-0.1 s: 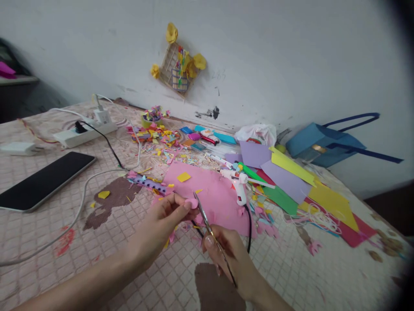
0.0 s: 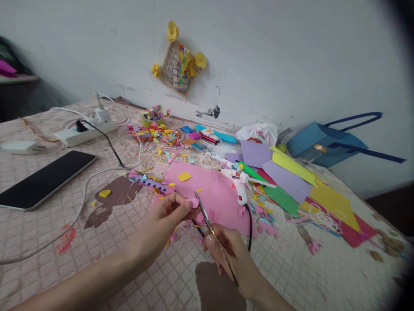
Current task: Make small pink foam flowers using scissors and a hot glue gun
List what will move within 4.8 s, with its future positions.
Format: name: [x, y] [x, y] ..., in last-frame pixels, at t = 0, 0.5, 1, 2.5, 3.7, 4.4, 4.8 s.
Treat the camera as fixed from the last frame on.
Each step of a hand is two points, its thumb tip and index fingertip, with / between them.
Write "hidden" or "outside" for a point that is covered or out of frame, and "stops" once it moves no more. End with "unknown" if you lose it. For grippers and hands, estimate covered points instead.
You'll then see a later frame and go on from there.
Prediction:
gold-handled scissors: [211, 230] [210, 229] [210, 228] [224, 239] [228, 246] [236, 258] [238, 260]
small pink foam cutout: [193, 203] [192, 204] [192, 203] [198, 212] [199, 218] [199, 231] [199, 233]
left hand: [194, 201]/[194, 210] [193, 202]/[193, 211] [195, 202]/[193, 212] [201, 211]/[196, 220] [202, 217]/[194, 224] [203, 231]/[198, 234] [202, 233]/[198, 234]
right hand: [204, 236]/[210, 253] [204, 235]/[212, 253] [203, 235]/[213, 252] [222, 246]/[227, 264] [222, 251]/[239, 267] [234, 270]/[251, 285] [236, 274]/[258, 283]

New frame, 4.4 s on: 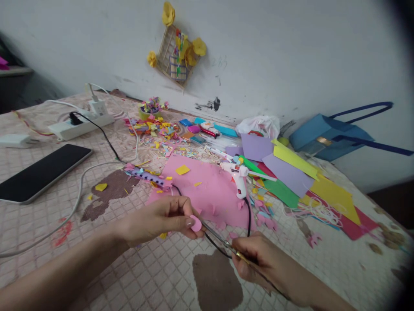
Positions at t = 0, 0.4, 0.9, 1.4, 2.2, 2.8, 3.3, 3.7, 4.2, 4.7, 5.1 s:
gold-handled scissors: [233, 251] [235, 253] [234, 256] [235, 253] [231, 245] [229, 246] [227, 243] [225, 243] [224, 241] stops
small pink foam cutout: [195, 224] [195, 226] [192, 236] [196, 226] [199, 219] [199, 224] [200, 221] [201, 224] [200, 220] [199, 217] [198, 216]
left hand: [199, 224]/[193, 227] [198, 226]/[194, 227] [197, 237]/[189, 237] [198, 227]/[194, 229] [202, 218]/[197, 223] [203, 222]/[198, 227] [203, 219]/[198, 224] [203, 221]/[200, 227] [204, 217]/[199, 225] [204, 214]/[197, 224] [203, 214]/[198, 223]
right hand: [230, 263]/[248, 277] [232, 267]/[255, 276] [231, 283]/[260, 278] [229, 270]/[254, 276] [227, 259]/[245, 269] [227, 262]/[243, 270] [223, 256]/[239, 263] [230, 255]/[236, 269] [225, 256]/[226, 266] [224, 249]/[228, 263] [219, 248]/[231, 261]

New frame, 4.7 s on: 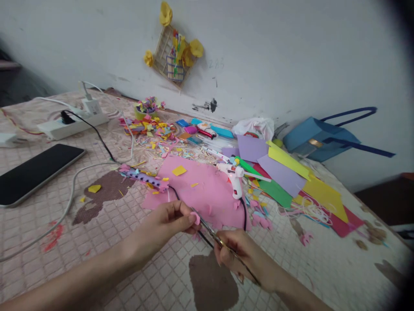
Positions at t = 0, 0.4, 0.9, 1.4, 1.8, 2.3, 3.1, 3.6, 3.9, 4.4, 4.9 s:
gold-handled scissors: [219, 241] [219, 241] [221, 242] [217, 238] [214, 213] [221, 206] [218, 222] [229, 243] stops
left hand: [200, 216]/[194, 225] [199, 215]/[194, 224] [200, 217]/[193, 224] [200, 220]/[194, 228] [197, 224]/[194, 232] [199, 223]/[193, 232] [200, 218]/[194, 227] [202, 222]/[194, 228] stops
right hand: [220, 249]/[224, 264] [215, 249]/[227, 262] [212, 253]/[231, 262] [222, 245]/[215, 263] [198, 234]/[203, 233] [207, 216]/[208, 227] [216, 230]/[212, 246] [234, 254]/[235, 274] [235, 255]/[240, 273] [233, 256]/[251, 266] [235, 262]/[248, 271]

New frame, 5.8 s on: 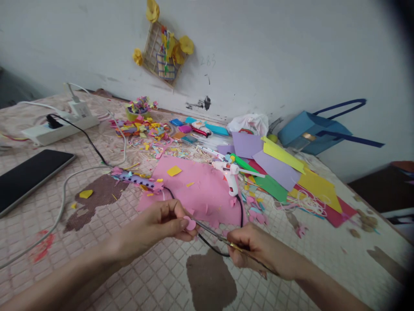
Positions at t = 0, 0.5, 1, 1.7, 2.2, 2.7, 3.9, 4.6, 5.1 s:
gold-handled scissors: [228, 243] [221, 214] [202, 211] [209, 208] [202, 214] [209, 207] [203, 235] [202, 234] [210, 238]
small pink foam cutout: [190, 224] [191, 223] [192, 229] [192, 217] [191, 231] [192, 219] [185, 208] [184, 207] [187, 211]
left hand: [194, 222]/[187, 229] [194, 222]/[187, 230] [197, 228]/[187, 236] [196, 219]/[193, 226] [197, 232]/[189, 239] [199, 223]/[193, 229] [187, 206]/[186, 216] [185, 206]/[185, 216] [189, 209]/[187, 218]
right hand: [231, 258]/[245, 266] [212, 229]/[215, 238] [192, 233]/[198, 235] [193, 221]/[196, 228] [191, 233]/[195, 238] [195, 219]/[198, 227] [203, 243]/[203, 262] [197, 241]/[202, 259] [206, 247]/[216, 265]

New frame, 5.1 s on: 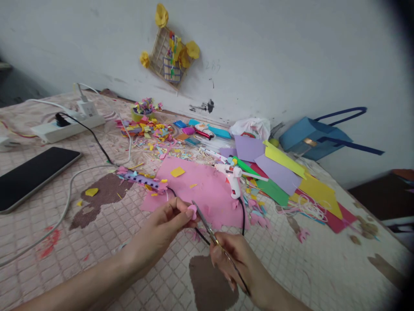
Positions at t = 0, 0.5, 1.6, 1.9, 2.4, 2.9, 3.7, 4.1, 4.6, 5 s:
gold-handled scissors: [214, 238] [223, 245] [232, 254] [232, 256] [232, 255] [214, 209] [205, 215] [206, 206] [206, 208] [204, 202]
small pink foam cutout: [192, 212] [195, 218] [197, 233] [197, 233] [197, 233] [196, 220] [198, 226] [195, 220] [193, 220] [191, 214]
left hand: [194, 209]/[192, 218] [199, 215]/[194, 224] [202, 232]/[195, 234] [203, 233]/[196, 235] [202, 232]/[194, 235] [199, 216]/[194, 226] [200, 224]/[198, 231] [194, 211]/[191, 221] [197, 218]/[191, 226] [197, 214]/[189, 223]
right hand: [212, 247]/[219, 266] [218, 252]/[229, 271] [235, 265]/[242, 287] [231, 264]/[244, 286] [229, 264]/[243, 285] [200, 226]/[200, 231] [200, 236]/[204, 239] [195, 224]/[198, 227] [194, 224]/[201, 229] [192, 219]/[199, 223]

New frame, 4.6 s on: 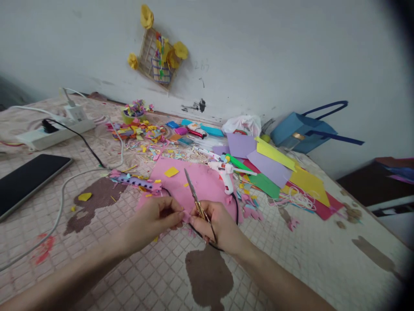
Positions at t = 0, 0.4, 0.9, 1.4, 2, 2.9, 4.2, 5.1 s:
gold-handled scissors: [198, 205] [197, 199] [196, 199] [198, 199] [195, 205] [194, 214] [192, 224] [196, 229]
small pink foam cutout: [186, 217] [184, 211] [182, 212] [184, 213] [183, 220] [176, 208] [173, 204] [176, 209]
left hand: [189, 215]/[184, 223] [190, 211]/[183, 220] [187, 210]/[181, 221] [182, 204]/[184, 217] [185, 219]/[179, 229] [178, 205]/[176, 213] [177, 203]/[171, 211] [177, 206]/[174, 214]
right hand: [187, 220]/[194, 225] [185, 216]/[192, 219] [184, 212]/[190, 219] [187, 217]/[190, 219] [186, 221]/[189, 226] [194, 218]/[190, 238] [189, 229]/[195, 250] [195, 232]/[201, 253]

